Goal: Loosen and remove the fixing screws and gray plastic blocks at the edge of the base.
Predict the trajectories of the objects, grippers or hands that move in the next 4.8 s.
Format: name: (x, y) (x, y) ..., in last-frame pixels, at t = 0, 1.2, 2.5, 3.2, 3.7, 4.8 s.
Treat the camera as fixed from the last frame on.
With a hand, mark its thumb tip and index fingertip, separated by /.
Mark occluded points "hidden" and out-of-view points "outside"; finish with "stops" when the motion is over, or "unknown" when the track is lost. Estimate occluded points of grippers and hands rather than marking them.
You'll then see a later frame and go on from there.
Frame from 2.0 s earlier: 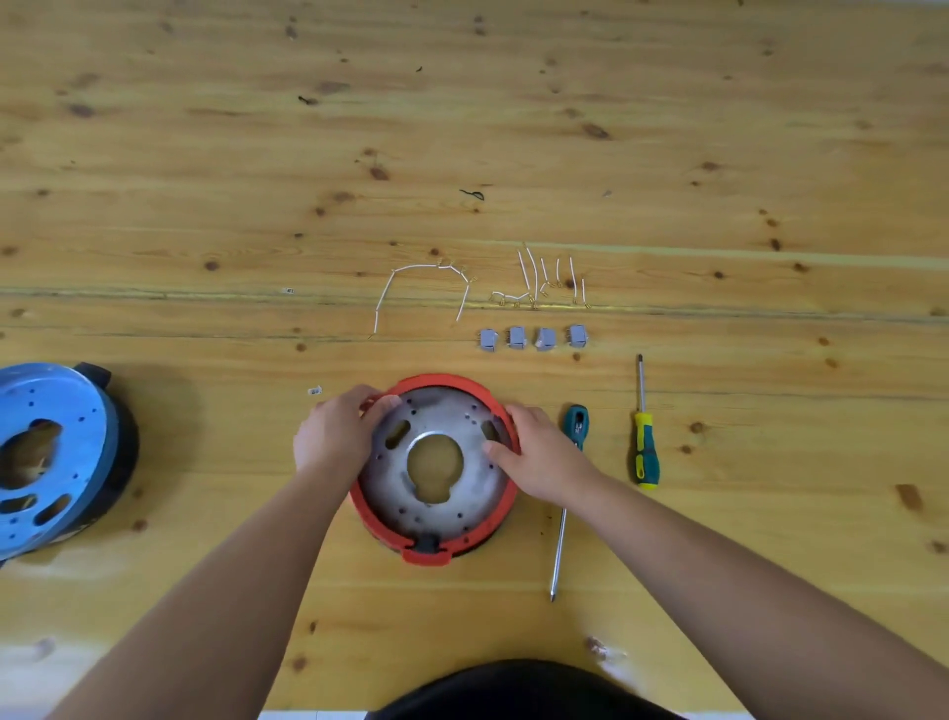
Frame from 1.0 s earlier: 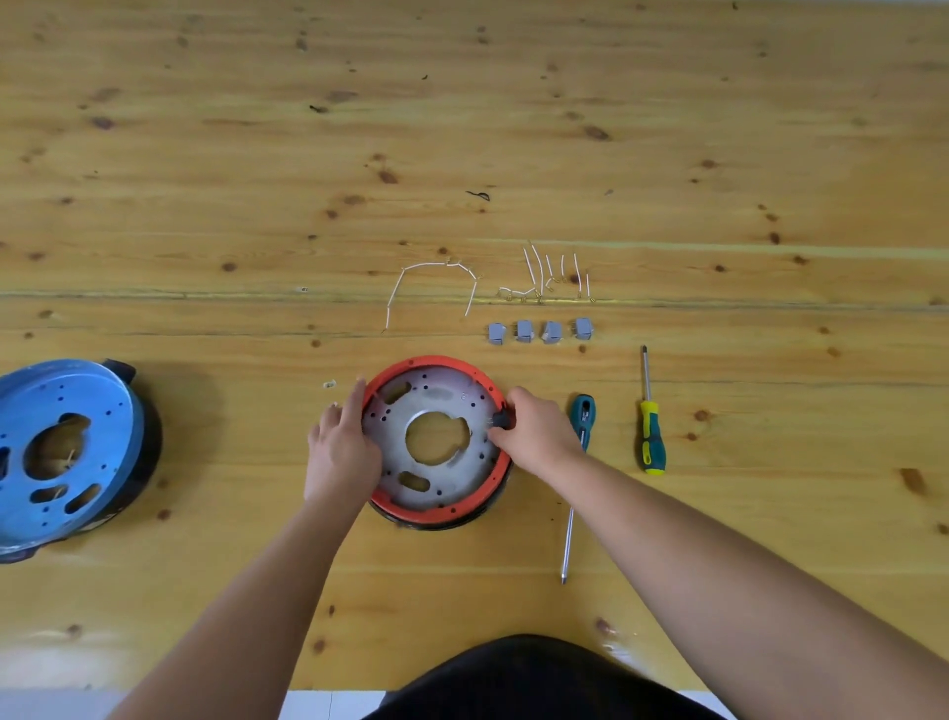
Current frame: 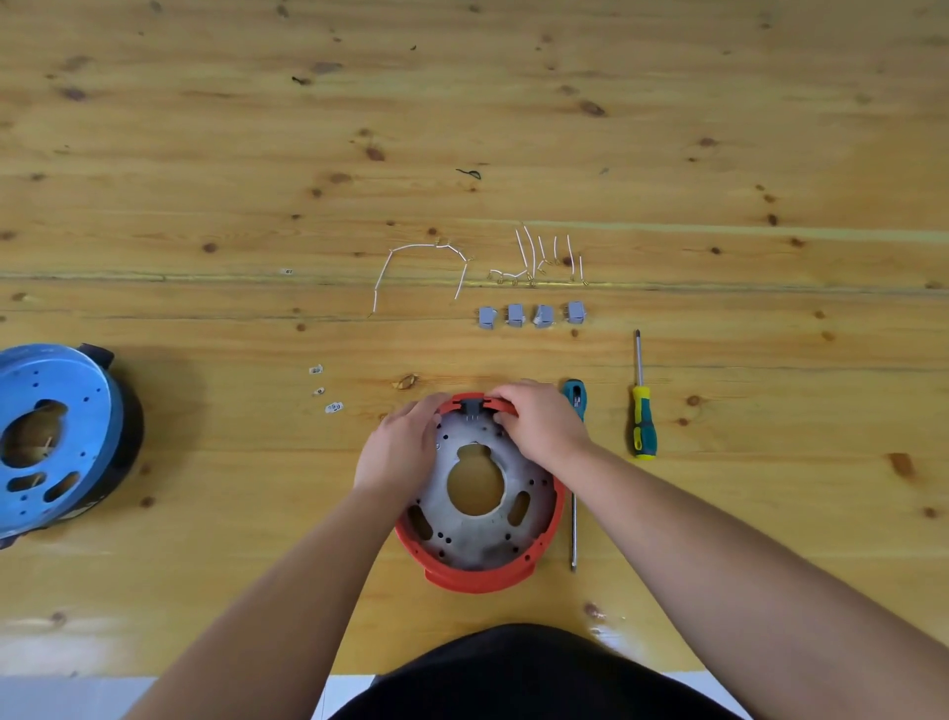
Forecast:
small black plastic latch: (472, 407) (464, 409) (478, 411) (471, 401) (464, 400) (447, 341)
left hand: (425, 419)/(447, 394) (440, 409)/(453, 399) (480, 419)/(472, 409) (479, 408)/(467, 405) (481, 405)/(472, 401) (441, 342)/(435, 338)
right hand: (502, 411)/(487, 394) (480, 427)/(483, 415) (500, 402)/(502, 411) (500, 401)/(500, 409) (499, 401)/(498, 408) (482, 352)/(485, 334)

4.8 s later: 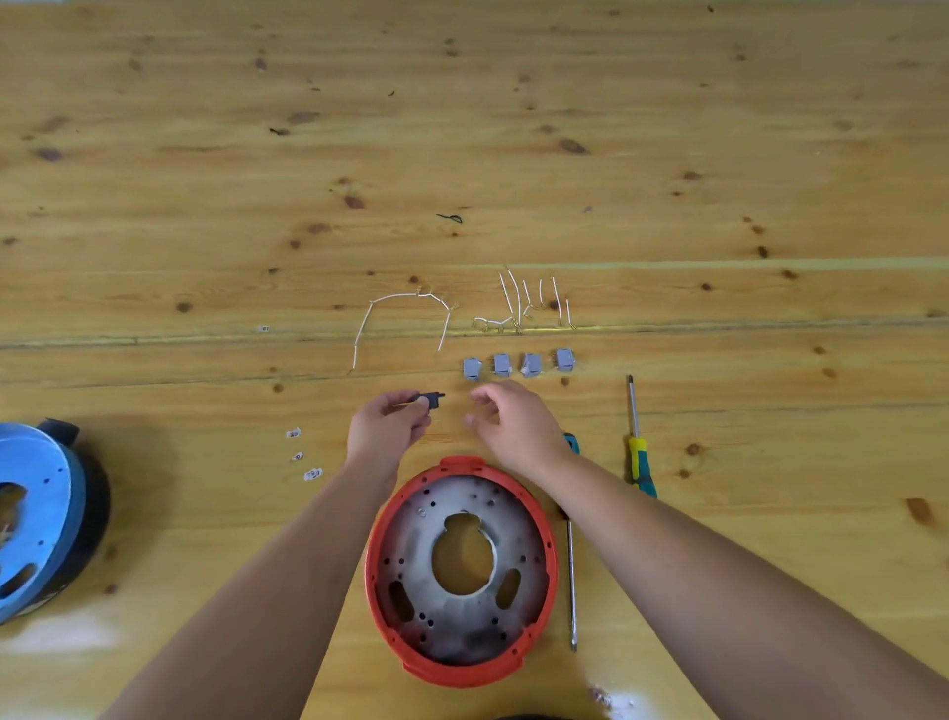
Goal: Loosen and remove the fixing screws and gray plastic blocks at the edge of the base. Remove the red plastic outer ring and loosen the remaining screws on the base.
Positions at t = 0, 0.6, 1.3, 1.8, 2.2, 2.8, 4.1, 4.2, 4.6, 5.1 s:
round red and black base with metal plate: (463, 569) (463, 569) (465, 568) (467, 572) (472, 577) (472, 577) (468, 532) (476, 515) (468, 488) (483, 492)
small black plastic latch: (429, 401) (437, 376) stops
long teal-handled screwdriver: (571, 530) (571, 530) (571, 530) (581, 507) (577, 448) (582, 446) (603, 461) stops
left hand: (422, 403)/(417, 397) (431, 373)/(420, 371) (433, 493)/(425, 453) (444, 507)/(432, 461) (554, 469)/(558, 437) (471, 419)/(470, 415) (396, 459)/(403, 442) (397, 448)/(402, 431) (353, 420)/(386, 410) (394, 503)/(405, 438)
right hand: (466, 414)/(469, 392) (534, 442)/(498, 401) (529, 436)/(525, 401) (578, 449)/(572, 397) (585, 427)/(590, 430) (577, 459)/(584, 465) (534, 455)/(519, 466) (534, 455)/(516, 453) (494, 519)/(494, 512) (482, 592)/(464, 565)

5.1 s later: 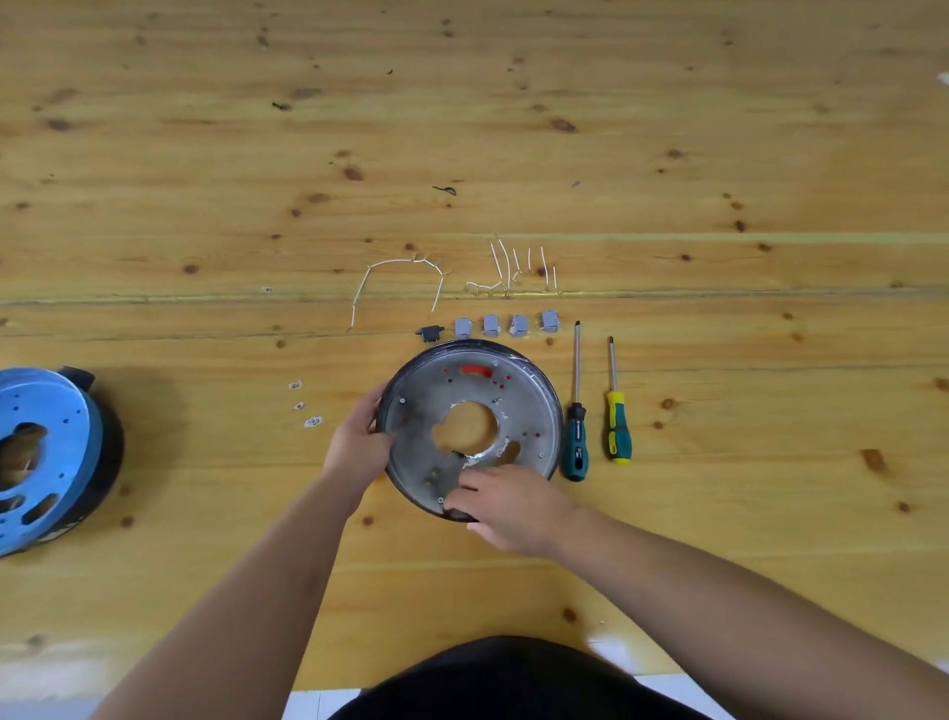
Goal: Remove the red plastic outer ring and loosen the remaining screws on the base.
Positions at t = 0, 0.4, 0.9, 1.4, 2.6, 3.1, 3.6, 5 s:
round red and black base with metal plate: (470, 430) (470, 439) (461, 452) (461, 444) (455, 462) stops
yellow and green screwdriver: (615, 401) (615, 401) (615, 401) (615, 401) (615, 401) (618, 399) (521, 431) (568, 365)
small silver screw: (402, 401) (400, 402) (422, 387) (457, 370) (505, 404) stops
left hand: (388, 442)/(399, 382) (396, 435)/(394, 381) (448, 486)/(435, 407) (391, 491)/(375, 445) (423, 461)/(426, 416) (475, 490)/(469, 451) (421, 403)/(431, 401) (485, 477)/(473, 411)
right hand: (468, 519)/(452, 497) (472, 473)/(470, 446) (542, 426)/(538, 384) (518, 390)/(521, 366) (558, 401)/(578, 411) (608, 425)/(620, 415) (545, 447)/(527, 419) (576, 345)/(603, 321)

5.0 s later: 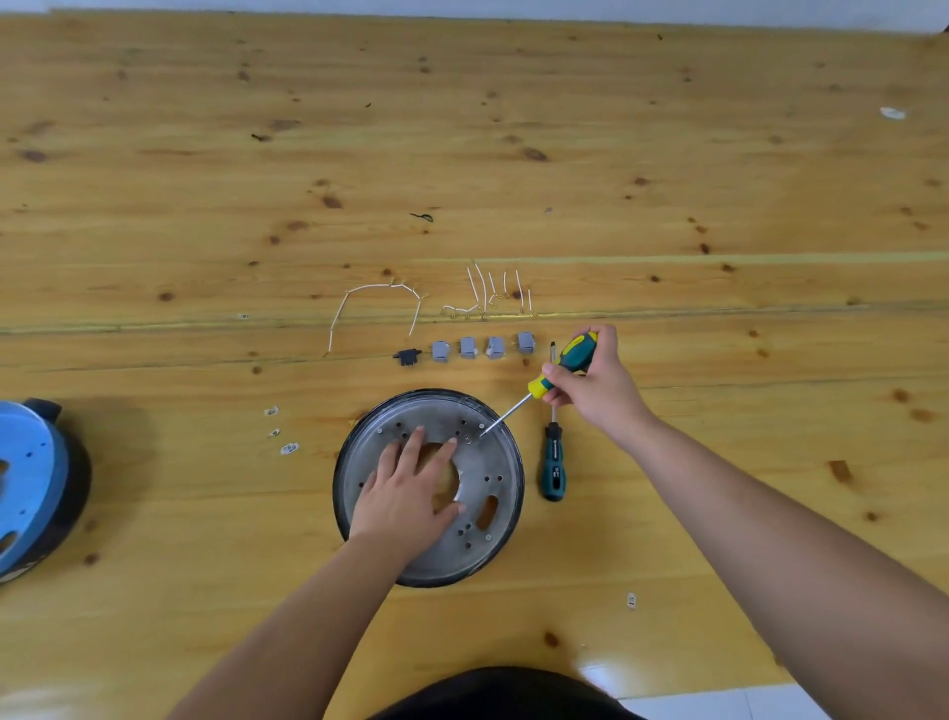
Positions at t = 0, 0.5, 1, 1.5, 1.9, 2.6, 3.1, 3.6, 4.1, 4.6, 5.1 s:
yellow and green screwdriver: (540, 386) (528, 379) (518, 380) (511, 383) (494, 389) (481, 388) (483, 402) stops
right hand: (548, 366)/(573, 342) (533, 358)/(556, 331) (521, 363)/(539, 332) (508, 372)/(527, 339) (475, 368)/(510, 348) (454, 389)/(469, 366) (491, 403)/(456, 384) (461, 385)/(486, 348) (480, 370)/(488, 354) (498, 402)/(463, 384) (462, 358)/(489, 329)

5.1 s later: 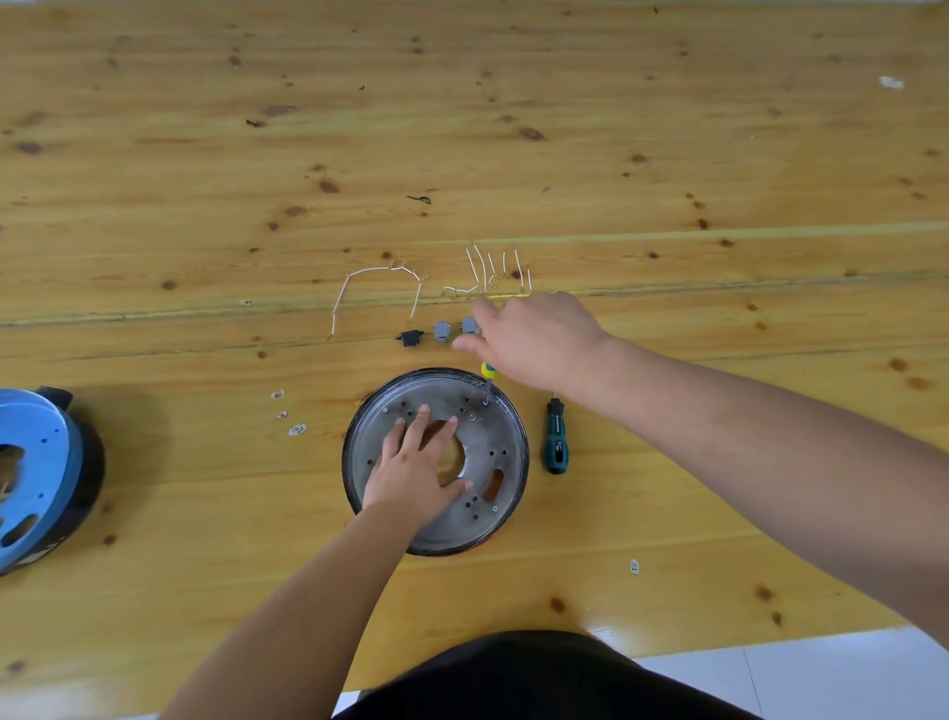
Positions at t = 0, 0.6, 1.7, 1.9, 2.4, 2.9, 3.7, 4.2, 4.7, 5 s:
yellow and green screwdriver: (488, 368) (498, 360) (502, 365) (504, 363) (508, 359) (509, 355) (530, 332) (471, 385) (458, 358) (415, 311)
small silver screw: (485, 402) (487, 401) (488, 402) (488, 399) (486, 401) hidden hidden (448, 394) hidden hidden
left hand: (471, 477)/(452, 412) (471, 477)/(451, 411) (474, 432)/(464, 402) (482, 408)/(479, 394) (483, 397)/(480, 399) (476, 400)/(473, 397) (449, 398)/(448, 393) (447, 383)/(456, 390) (422, 382)/(433, 380) (457, 452)/(454, 400)
right hand: (464, 332)/(491, 304) (476, 342)/(495, 316) (504, 345)/(497, 333) (510, 343)/(502, 335) (511, 336)/(505, 331) (513, 328)/(510, 319) (519, 273)/(531, 283) (448, 395)/(450, 391) (437, 364)/(438, 371) (409, 317)/(403, 325)

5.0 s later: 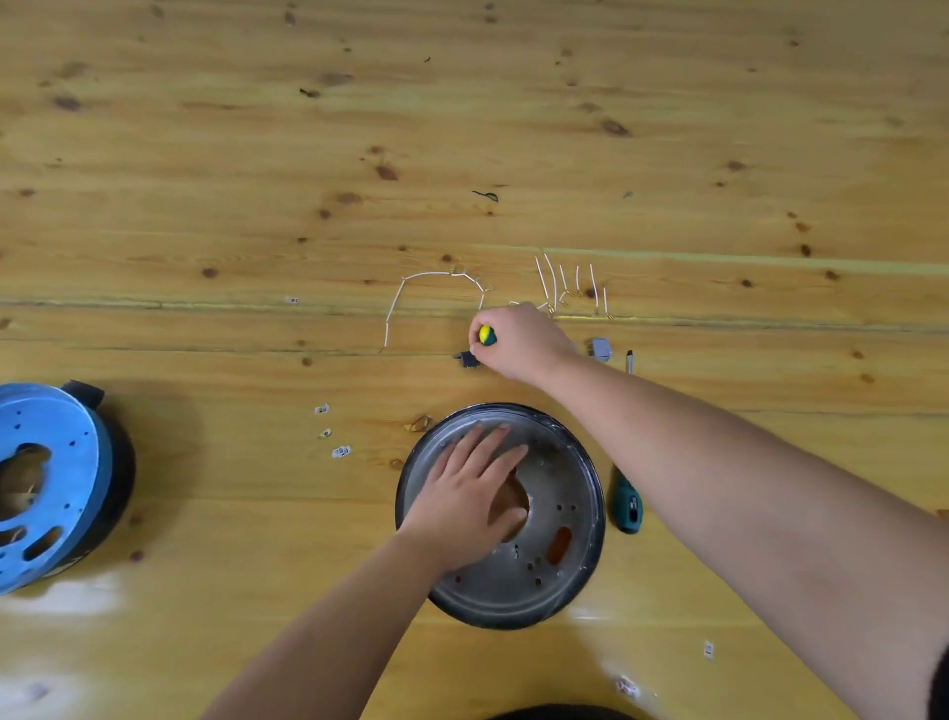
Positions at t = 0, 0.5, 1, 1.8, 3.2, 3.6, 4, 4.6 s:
yellow and green screwdriver: (488, 337) (499, 337) (503, 344) (509, 411) (489, 396) (460, 409) (435, 425) (421, 440)
left hand: (524, 505)/(522, 442) (528, 528)/(515, 441) (529, 526)/(516, 439) (490, 494)/(503, 482) (495, 569)/(453, 474) stops
right hand: (480, 344)/(473, 353) (449, 352)/(436, 363) (444, 354)/(433, 356) (501, 347)/(498, 331) (485, 381)/(513, 338) (451, 404)/(459, 365) (389, 382)/(441, 384) (434, 426)/(405, 426)

